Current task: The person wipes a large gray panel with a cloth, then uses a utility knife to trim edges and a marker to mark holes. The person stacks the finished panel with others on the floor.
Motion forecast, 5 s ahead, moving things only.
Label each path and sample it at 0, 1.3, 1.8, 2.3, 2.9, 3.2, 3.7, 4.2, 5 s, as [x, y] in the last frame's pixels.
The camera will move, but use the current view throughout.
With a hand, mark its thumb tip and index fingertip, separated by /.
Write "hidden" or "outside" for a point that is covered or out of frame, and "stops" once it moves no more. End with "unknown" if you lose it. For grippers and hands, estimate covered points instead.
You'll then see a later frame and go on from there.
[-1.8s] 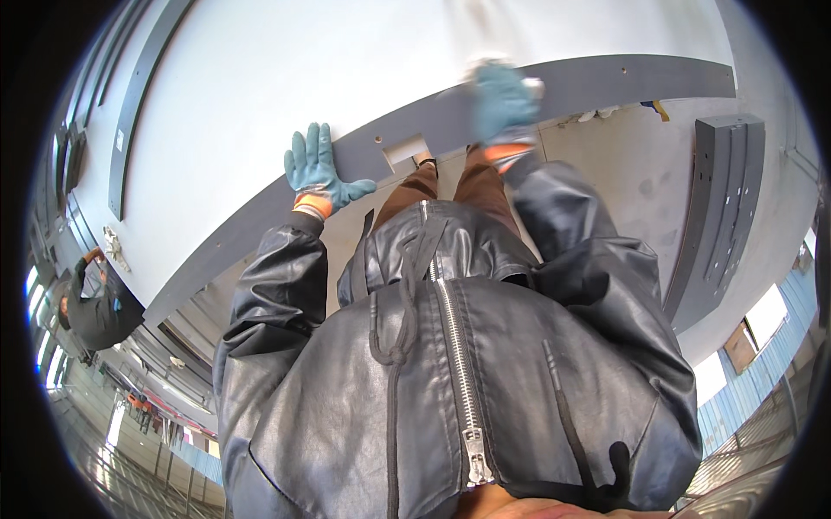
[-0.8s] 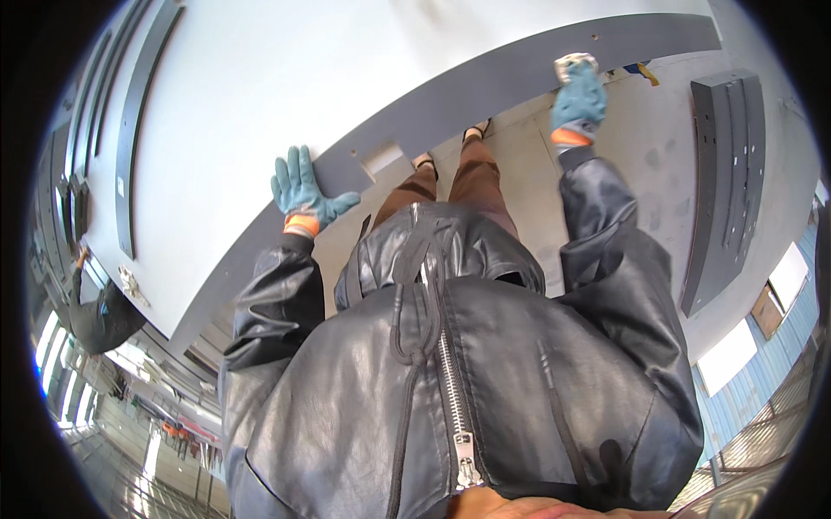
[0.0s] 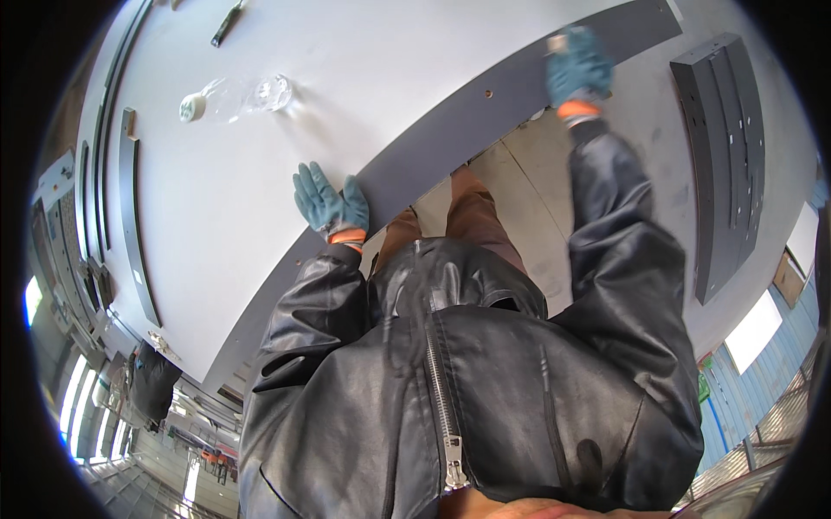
white wiping cloth: [558, 45] [502, 54] [485, 111] [526, 99] [634, 1] [685, 1] [599, 12] [624, 11] [682, 33]
left hand: [350, 177]/[311, 163] [346, 179]/[310, 166] [349, 181]/[315, 165] [400, 138]/[359, 114] [454, 92]/[423, 69] [455, 92]/[424, 70] [448, 96]/[418, 77] [449, 93]/[416, 77] [441, 96]/[418, 76]
right hand: [547, 48]/[559, 31] [487, 79]/[492, 58] [482, 125]/[483, 99] [464, 116]/[464, 84] [633, 2]/outside [683, 1]/outside [590, 25]/[590, 7] [625, 25]/[630, 7] [687, 32]/[688, 31]

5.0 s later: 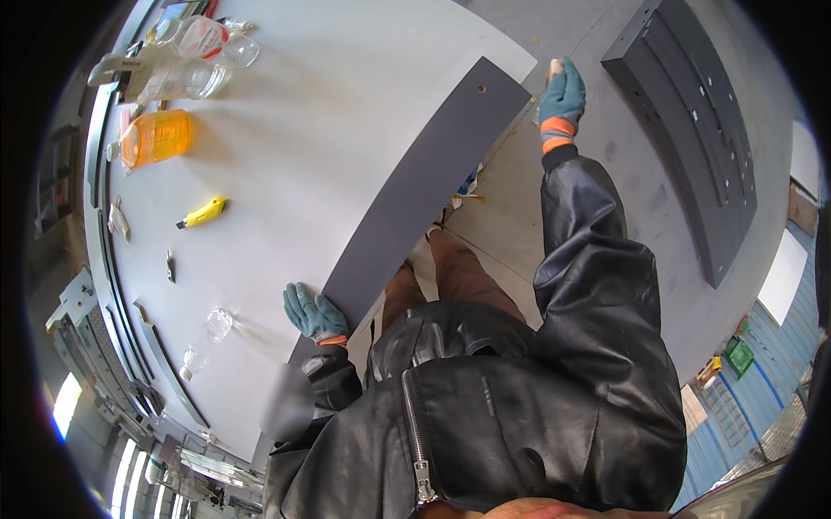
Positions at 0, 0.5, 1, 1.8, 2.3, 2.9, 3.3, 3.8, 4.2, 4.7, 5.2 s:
white wiping cloth: [554, 70] [536, 128] [546, 129] [546, 70] [514, 33] [503, 39] [478, 61] [555, 131] [519, 113] [585, 19] [541, 68]
long gray panel with square notch: [366, 263] [366, 263] [366, 263] [366, 263] [325, 326] [325, 306] [325, 303] [315, 300] [294, 296] [302, 288] [313, 284]
left hand: [318, 296]/[299, 284] [313, 303]/[292, 292] [469, 164]/[422, 117] [474, 178]/[427, 129] [473, 173]/[429, 127] [459, 170]/[439, 113] [466, 168]/[446, 112] [457, 166]/[434, 109] [442, 157]/[414, 95] [451, 153]/[428, 95] [456, 157]/[429, 109]
right hand: [558, 68]/[564, 59] [550, 118]/[549, 106] [560, 119]/[555, 107] [554, 76]/[541, 65] [529, 24]/[514, 15] [508, 49]/[496, 26] [485, 71]/[466, 53] [557, 135]/[538, 121] [495, 144]/[480, 123] [572, 29]/[574, 20] [546, 57]/[544, 49]

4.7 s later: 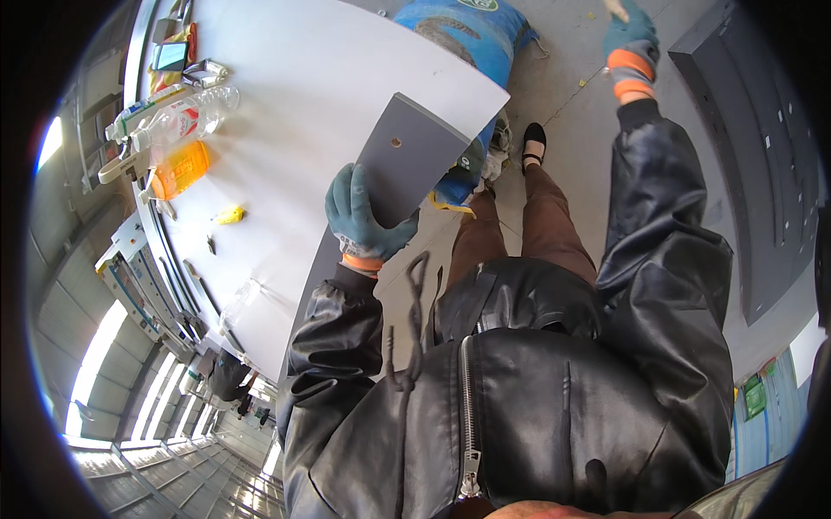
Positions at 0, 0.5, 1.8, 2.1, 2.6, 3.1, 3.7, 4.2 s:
white wiping cloth: [615, 9] [554, 70] [534, 150] [577, 181] [514, 209] [497, 225] [404, 303] [315, 331]
long gray panel with square notch: [325, 259] [336, 254] [339, 274] stops
left hand: [404, 203]/[363, 165] [423, 194]/[385, 157] [425, 191]/[383, 152] [427, 184]/[392, 143] [409, 207]/[373, 183] [468, 269]/[461, 252] [382, 305]/[395, 280] [316, 323]/[308, 334]
right hand: [596, 22]/[600, 10] [560, 58]/[562, 45] [532, 182]/[528, 172] [586, 188]/[577, 172] [513, 197]/[508, 171] [494, 218]/[489, 189] [395, 301]/[384, 283] [322, 296]/[309, 287]

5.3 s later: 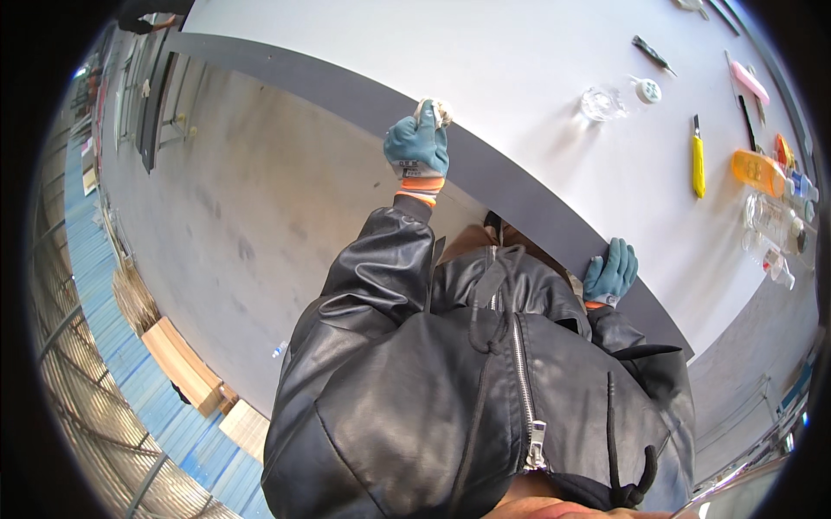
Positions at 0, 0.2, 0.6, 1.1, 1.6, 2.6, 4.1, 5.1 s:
white wiping cloth: [435, 113] [423, 117] [431, 118] [331, 67] [350, 100] [343, 75] [335, 84] [301, 58]
left hand: [425, 102]/[433, 121] [433, 118]/[430, 114] [426, 104]/[433, 114] [344, 76]/[329, 63] [360, 114]/[351, 104] [354, 85]/[345, 77] [332, 87]/[330, 75] [304, 54]/[307, 51]
right hand: [598, 256]/[616, 240] [568, 225]/[579, 201] [486, 160]/[499, 137] [489, 158]/[502, 137] [492, 160]/[504, 139] [496, 160]/[507, 140] [441, 126]/[441, 96] [372, 85]/[382, 68]

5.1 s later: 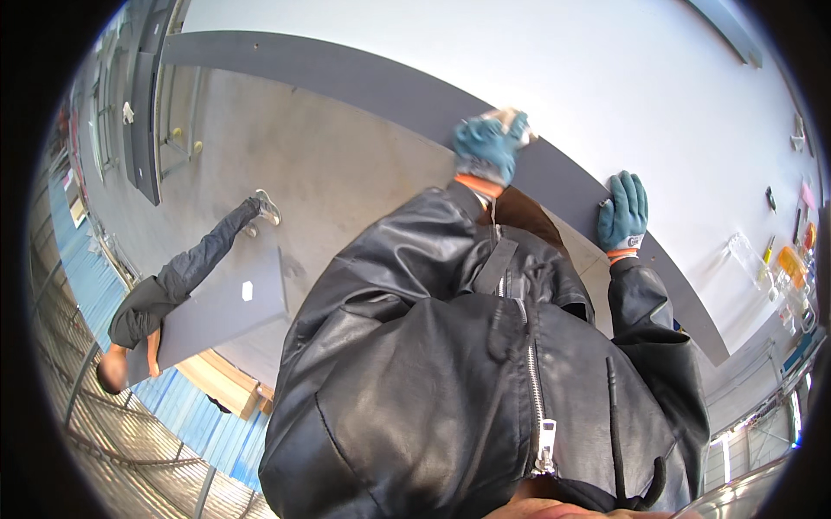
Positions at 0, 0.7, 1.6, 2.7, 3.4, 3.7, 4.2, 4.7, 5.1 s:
white wiping cloth: [510, 125] [488, 145] [432, 79] [256, 46] [284, 37] [197, 34] [226, 46] [150, 49] [210, 29]
left hand: [521, 123]/[518, 115] [492, 144]/[494, 144] [432, 79]/[433, 70] [261, 52]/[254, 49] [290, 37]/[289, 30] [204, 31]/[201, 34] [229, 52]/[227, 51] [156, 50]/[158, 51] [207, 35]/[211, 27]
right hand: [610, 198]/[616, 176] [608, 200]/[616, 177] [485, 120]/[493, 93] [375, 65]/[392, 41] [375, 69]/[395, 46] [383, 65]/[396, 42] [283, 32]/[300, 13] stops

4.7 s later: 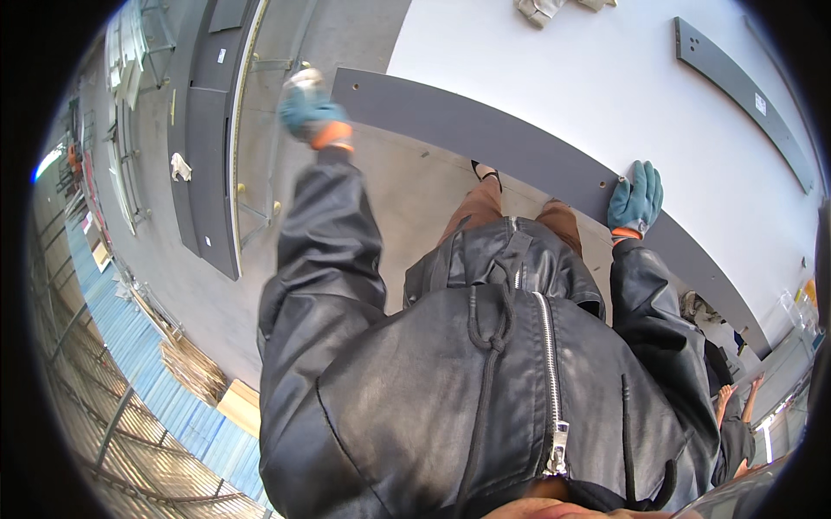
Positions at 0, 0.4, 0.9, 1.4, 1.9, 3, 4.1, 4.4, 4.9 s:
white wiping cloth: [304, 83] [483, 102] [339, 75] [286, 109] [475, 140] [341, 40] hidden hidden [687, 335]
long gray panel with square notch: [578, 178] [578, 178] [578, 178] [578, 178] [578, 178] [578, 178] [578, 178] [728, 281] [723, 263]
left hand: [323, 89]/[321, 90] [477, 109]/[481, 97] [353, 94]/[347, 95] [291, 111]/[289, 118] [470, 150]/[465, 147] [345, 40]/[350, 38] [677, 199]/[704, 174] [684, 273]/[708, 261] [695, 289]/[722, 274]
right hand: [624, 177]/[638, 163] [628, 178]/[641, 164] [627, 181]/[641, 165] [628, 180]/[642, 164] [631, 182]/[643, 166] [616, 173]/[630, 160] [672, 275]/[678, 272] [670, 309]/[674, 306] [687, 339]/[685, 332]

